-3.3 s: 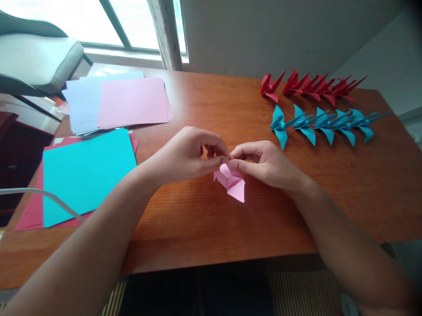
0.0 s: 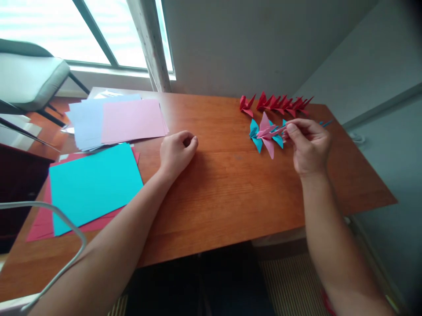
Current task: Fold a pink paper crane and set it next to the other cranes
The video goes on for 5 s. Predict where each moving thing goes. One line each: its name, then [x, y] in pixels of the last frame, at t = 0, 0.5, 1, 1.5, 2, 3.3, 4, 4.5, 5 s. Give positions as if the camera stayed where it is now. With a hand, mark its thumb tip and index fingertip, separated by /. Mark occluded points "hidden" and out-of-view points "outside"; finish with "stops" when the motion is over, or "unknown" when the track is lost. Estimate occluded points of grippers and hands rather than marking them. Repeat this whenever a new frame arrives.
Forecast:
pink paper crane: [265, 134] [273, 169] [268, 169] [266, 167] [237, 148] [236, 158] [233, 154] stops
left hand: [196, 139]/[195, 145] [196, 138]/[196, 143] [195, 138]/[196, 142] [214, 146]/[211, 155] [233, 160]/[229, 163] [231, 169]/[233, 168] [232, 164]/[229, 165] [227, 152]/[223, 157] [229, 156]/[219, 161]
right hand: [286, 126]/[286, 125] [289, 164]/[288, 161] [284, 165]/[284, 161] [276, 165]/[274, 165] [250, 158]/[245, 154] [234, 155]/[234, 153] [230, 149]/[226, 152] [230, 152]/[226, 149] [228, 153]/[224, 150]

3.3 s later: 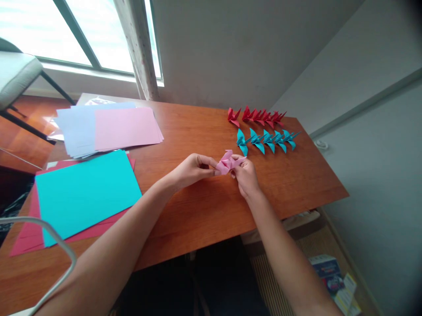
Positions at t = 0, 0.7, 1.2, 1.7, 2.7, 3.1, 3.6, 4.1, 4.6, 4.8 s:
left hand: [224, 173]/[225, 173] [226, 169]/[222, 169] [221, 159]/[217, 163] [222, 162]/[214, 166] [218, 163]/[215, 167] [222, 165]/[218, 168] [218, 163]/[214, 165] stops
right hand: [226, 161]/[225, 159] [222, 156]/[218, 158] [222, 158]/[218, 156] [220, 159]/[216, 157] [229, 157]/[226, 153] [231, 154]/[226, 156] [225, 159]/[222, 160] [226, 156]/[223, 168] [229, 154]/[223, 154] [226, 155]/[222, 157]

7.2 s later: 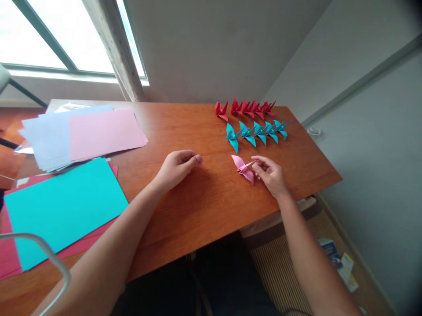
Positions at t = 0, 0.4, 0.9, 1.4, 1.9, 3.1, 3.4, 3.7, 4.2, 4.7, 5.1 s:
pink paper crane: [243, 169] [243, 169] [243, 169] [232, 173] [211, 179] [212, 167] [211, 168] [207, 171] [212, 165] [209, 166] [219, 166]
left hand: [203, 157]/[202, 165] [203, 158]/[202, 165] [203, 158]/[202, 165] [206, 160]/[206, 163] [202, 167]/[211, 162] [216, 181]/[215, 169] [218, 188]/[214, 147] [216, 182]/[208, 133] [220, 189]/[212, 139] [220, 188]/[209, 134] [218, 185]/[213, 140]
right hand: [253, 166]/[252, 159] [251, 164]/[250, 159] [254, 164]/[252, 162] [244, 169]/[242, 169] [225, 173]/[222, 174] [225, 164]/[222, 163] [221, 166]/[217, 166] [218, 168]/[215, 170] [226, 161]/[222, 162] [221, 166]/[219, 168] [232, 163]/[229, 164]

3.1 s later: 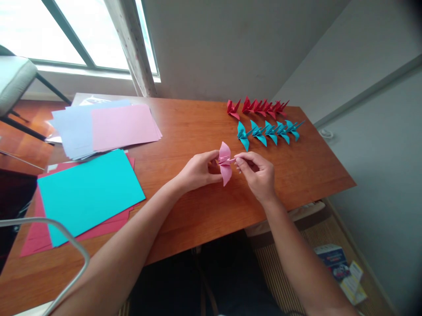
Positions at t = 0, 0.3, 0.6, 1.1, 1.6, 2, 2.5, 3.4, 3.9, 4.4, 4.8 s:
pink paper crane: [225, 163] [223, 164] [221, 166] [225, 161] [222, 162] [232, 162] [260, 161] [255, 168] stops
left hand: [227, 178]/[226, 165] [229, 184]/[227, 144] [229, 178]/[222, 129] [231, 185]/[225, 136] [232, 184]/[224, 130] [230, 181]/[226, 136] [216, 162]/[217, 155] [214, 162]/[218, 159] stops
right hand: [238, 161]/[234, 160] [233, 163]/[229, 163] [230, 165]/[226, 167] [239, 158]/[234, 159] [233, 162]/[230, 164] [244, 160]/[241, 161] [270, 159]/[268, 157] [262, 166]/[260, 160] [261, 166]/[259, 162] stops

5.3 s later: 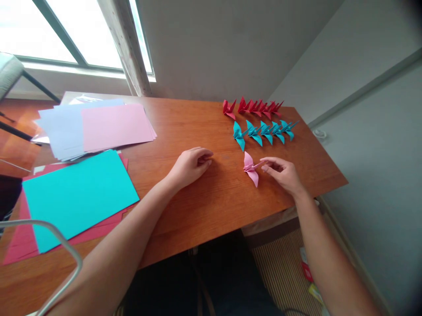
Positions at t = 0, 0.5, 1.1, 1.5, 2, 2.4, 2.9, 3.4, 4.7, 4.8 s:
left hand: [209, 162]/[213, 160] [196, 137]/[201, 151] [197, 142]/[197, 143] [196, 141]/[197, 143] [194, 136]/[195, 145] stops
right hand: [263, 166]/[261, 161] [210, 147]/[208, 160] [184, 138]/[181, 146] stops

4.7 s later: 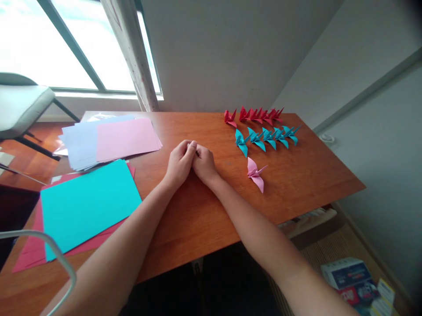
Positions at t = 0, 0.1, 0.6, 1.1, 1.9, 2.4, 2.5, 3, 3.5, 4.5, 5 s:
left hand: [197, 143]/[197, 152] [197, 143]/[197, 152] [197, 143]/[197, 152] [196, 143]/[197, 152] [198, 144]/[198, 154] [196, 145]/[197, 154] [196, 145]/[197, 154] [173, 142]/[177, 139] [145, 154]/[151, 144] [140, 149]/[144, 146] [135, 142]/[134, 143]

